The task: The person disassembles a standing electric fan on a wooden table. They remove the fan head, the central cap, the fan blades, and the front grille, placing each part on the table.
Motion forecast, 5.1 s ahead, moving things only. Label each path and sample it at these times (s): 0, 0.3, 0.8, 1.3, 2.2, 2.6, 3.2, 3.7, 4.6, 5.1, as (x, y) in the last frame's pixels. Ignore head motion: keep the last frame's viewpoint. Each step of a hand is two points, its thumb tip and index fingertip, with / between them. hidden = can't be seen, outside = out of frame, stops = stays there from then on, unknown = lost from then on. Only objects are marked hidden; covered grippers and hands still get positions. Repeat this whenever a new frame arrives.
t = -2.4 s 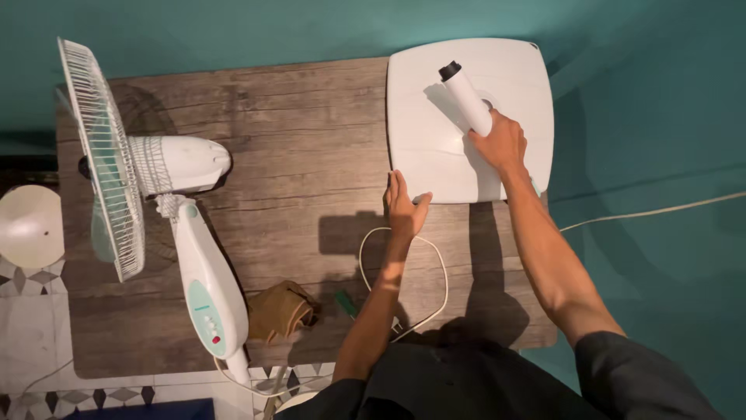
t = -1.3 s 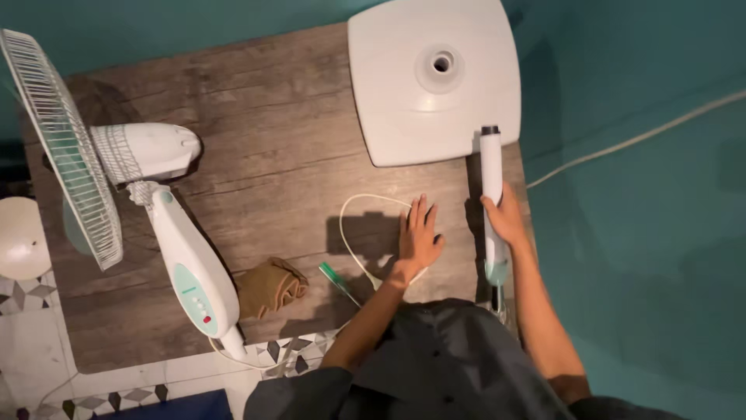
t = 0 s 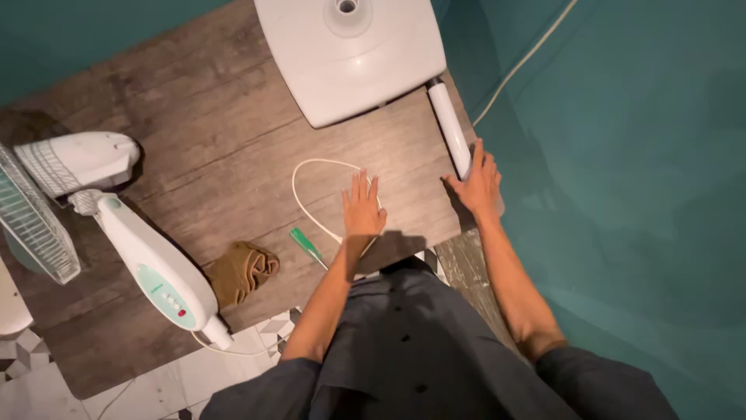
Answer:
white fan stand pole: (459, 152) (475, 165) (424, 169) stops
white fan head with grille and control column: (89, 201) (89, 201) (89, 201) (89, 201) (89, 201) (89, 201) (89, 201) (89, 201) (125, 202) (169, 194)
green-handled screwdriver: (310, 249) (310, 249) (310, 249) (310, 255) (210, 285) outside outside (240, 254) (279, 238) (270, 232)
brown cloth: (242, 272) (242, 272) (242, 272) (242, 272) (242, 272) (242, 272) (242, 272) (242, 272) (279, 223) (268, 215)
white power cord with plug: (308, 162) (308, 162) (308, 162) (308, 162) (273, 223) (173, 327) outside (76, 392) (63, 342) (63, 342)
black central fan cap: outside outside outside outside outside outside outside outside (9, 195) (78, 161)
translucent teal fan blades: (17, 216) (17, 216) (17, 216) (17, 216) (17, 216) (17, 216) (17, 216) (17, 216) (28, 186) (98, 155)
left hand: (384, 212)/(374, 176) (382, 219)/(373, 184) (307, 258)/(292, 230) (276, 293)/(264, 266) (295, 303)/(251, 271) (200, 288)/(180, 268) outside outside (206, 250)/(163, 244) (241, 259)/(192, 247)
right hand: (445, 178)/(483, 140) (451, 203)/(485, 179) (351, 255)/(366, 229) (328, 257)/(329, 244) (236, 274)/(236, 272) (167, 373)/(162, 371) (169, 378)/(162, 374) (266, 237)/(272, 233) (300, 228)/(322, 199) (297, 218)/(318, 189)

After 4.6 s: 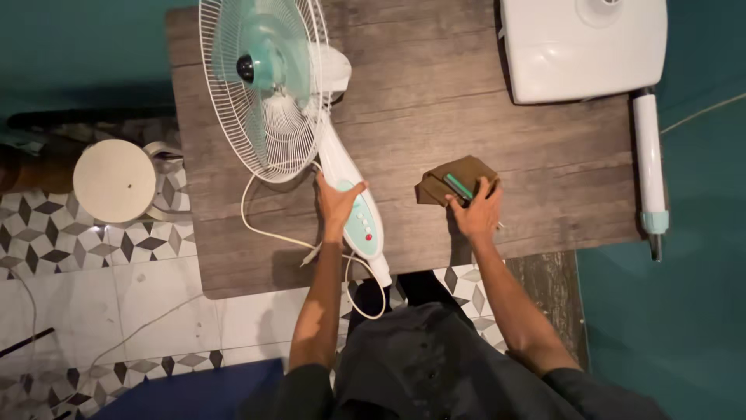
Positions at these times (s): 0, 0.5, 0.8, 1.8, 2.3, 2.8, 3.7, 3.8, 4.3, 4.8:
white fan head with grille and control column: (317, 114) (361, 120) (362, 125) (355, 118) (343, 120) (322, 118) (328, 141) (329, 138) (327, 130) (327, 123)
green-handled screwdriver: (465, 192) (464, 184) (449, 194) (439, 189) stops
brown cloth: (457, 181) (461, 168) (454, 169) (442, 166) stops
black central fan cap: (246, 68) (320, 59) (318, 59) (308, 48) (297, 54) (306, 40) (368, 81) (371, 80) (368, 76) (364, 72)
translucent teal fan blades: (265, 66) (338, 60) (337, 62) (327, 54) (315, 58) (314, 56) (366, 86) (369, 85) (368, 83) (365, 79)
left hand: (365, 185)/(320, 167) (393, 205)/(349, 178) (385, 203)/(349, 176) (301, 170)/(305, 166) (306, 159)/(313, 154) (286, 161)/(250, 134) (291, 171)/(272, 135) (294, 169)/(274, 133) (349, 117)/(322, 70) (370, 101)/(346, 51)
right hand: (448, 197)/(482, 176) (450, 186)/(484, 165) (447, 202)/(474, 169) (444, 216)/(464, 183) (440, 197)/(472, 172) (451, 170)/(479, 150) (463, 149)/(479, 121) (465, 149)/(481, 121) (467, 142)/(484, 110) (465, 137)/(478, 109)

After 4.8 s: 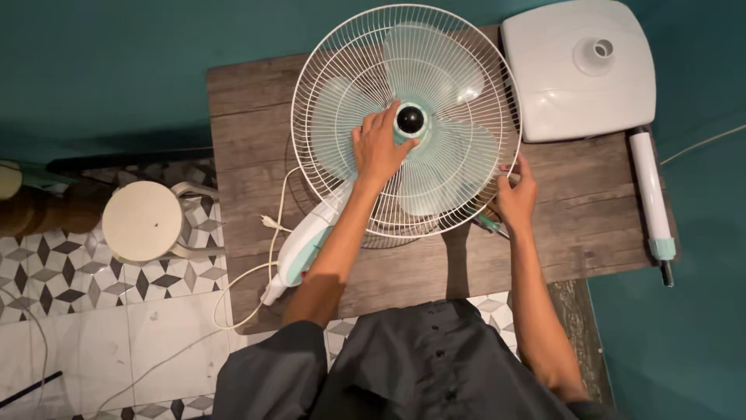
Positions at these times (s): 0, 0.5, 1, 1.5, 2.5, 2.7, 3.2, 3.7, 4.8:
white fan head with grille and control column: (371, 163) (371, 162) (366, 164) (367, 167) (366, 167) (366, 167) (356, 162) stops
left hand: (417, 145)/(395, 101) (417, 145)/(400, 101) (415, 146)/(399, 103) (399, 144)/(395, 102) (411, 145)/(394, 101) (401, 143)/(395, 101) (405, 143)/(389, 96) (401, 145)/(391, 100) (408, 143)/(391, 96)
right hand: (504, 174)/(514, 149) (500, 178)/(510, 157) (483, 139)/(497, 119) (396, 125)/(412, 110) (404, 132)/(415, 106) (395, 127)/(422, 115) (408, 132)/(398, 100) (396, 127)/(419, 109) (417, 120)/(421, 117)

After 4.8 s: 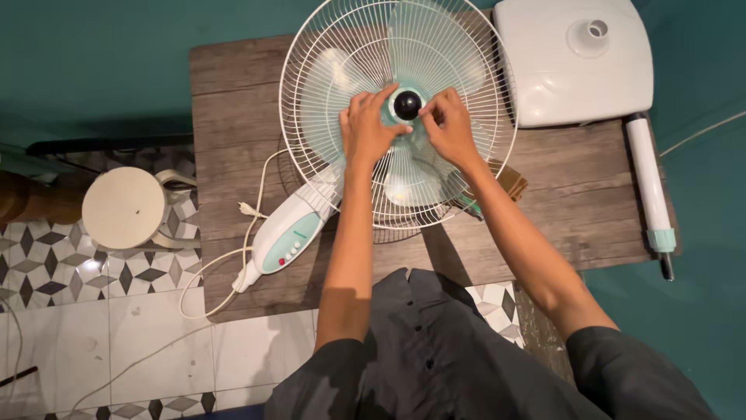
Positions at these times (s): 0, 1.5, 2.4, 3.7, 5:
black central fan cap: (407, 105) (403, 101) (402, 100) (402, 100) (445, 88)
left hand: (413, 134)/(395, 86) (405, 128)/(390, 82) (401, 128)/(388, 81) (399, 128)/(390, 81) (413, 125)/(390, 79)
right hand: (422, 111)/(426, 108) (407, 118)/(398, 87) (405, 110)/(401, 84) (408, 119)/(397, 90) (455, 93)/(446, 75)

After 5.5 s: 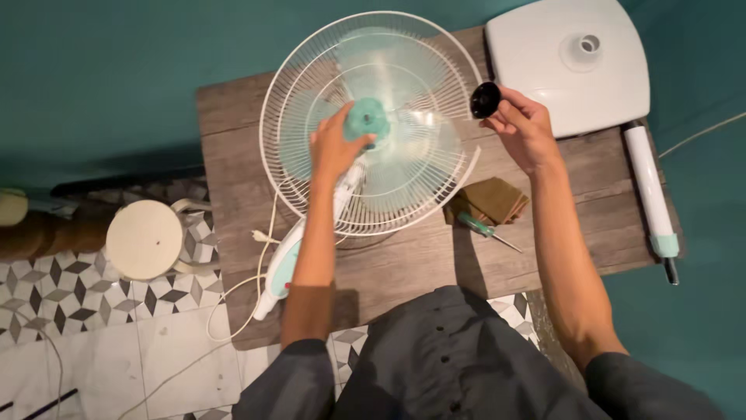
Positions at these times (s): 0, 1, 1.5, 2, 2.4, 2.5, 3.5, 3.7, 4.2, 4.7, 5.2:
white fan head with grille and control column: (344, 181) (341, 149) (420, 96) (420, 96) (419, 96) (419, 95) (410, 99) (392, 109) (360, 154) (361, 172) (371, 185)
black central fan cap: (485, 100) (633, 53) (612, 43) (610, 44) (614, 45) (614, 44) (602, 29) stops
translucent teal fan blades: (367, 120) (324, 92) (418, 20) (418, 20) (418, 19) (418, 18) (410, 20) (386, 42) (367, 88) (364, 99) (386, 115)
left hand: (375, 141)/(351, 103) (324, 99)/(304, 89) (423, 25)/outside (455, 24)/outside (452, 23)/outside (451, 23)/outside (449, 28)/(435, 0) (447, 25)/outside (417, 123)/(397, 81) (415, 157)/(399, 124) (403, 170)/(390, 150)
right hand: (504, 102)/(488, 87) (650, 45)/(655, 35) (624, 39)/(638, 19) (620, 40)/(633, 20) (622, 47)/(639, 18) (623, 48)/(639, 19) (627, 41)/(653, 9) (596, 32)/outside (438, 71)/(432, 49) (422, 105)/(419, 97) (477, 145)/(476, 146)

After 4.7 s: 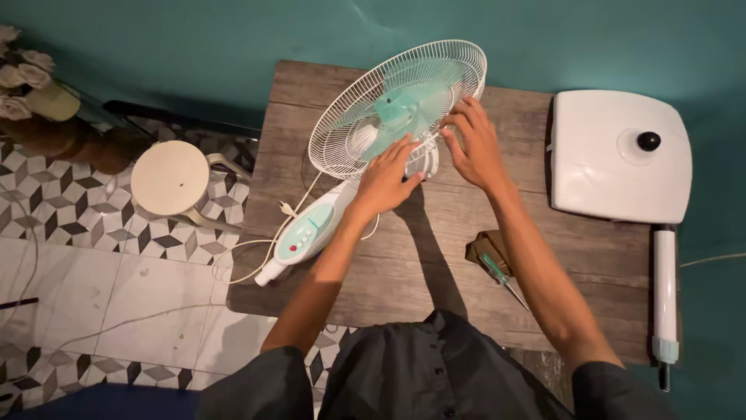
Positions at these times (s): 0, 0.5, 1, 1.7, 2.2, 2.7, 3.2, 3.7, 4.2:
white fan head with grille and control column: (367, 170) (372, 186) (382, 185) (389, 182) (388, 182) stops
translucent teal fan blades: (396, 107) (410, 130) (430, 137) (437, 142) (437, 144) stops
left hand: (421, 177)/(418, 142) (406, 185)/(404, 163) (414, 174)/(403, 148) (426, 167)/(415, 134) (425, 173)/(422, 144) (421, 174)/(419, 144) (417, 178)/(417, 144) (421, 179)/(417, 148) (413, 176)/(416, 142)
right hand: (443, 132)/(444, 125) (478, 188)/(477, 189) (501, 223)/(497, 219) (442, 176)/(461, 134) (428, 165)/(441, 119) (427, 168)/(440, 126) stops

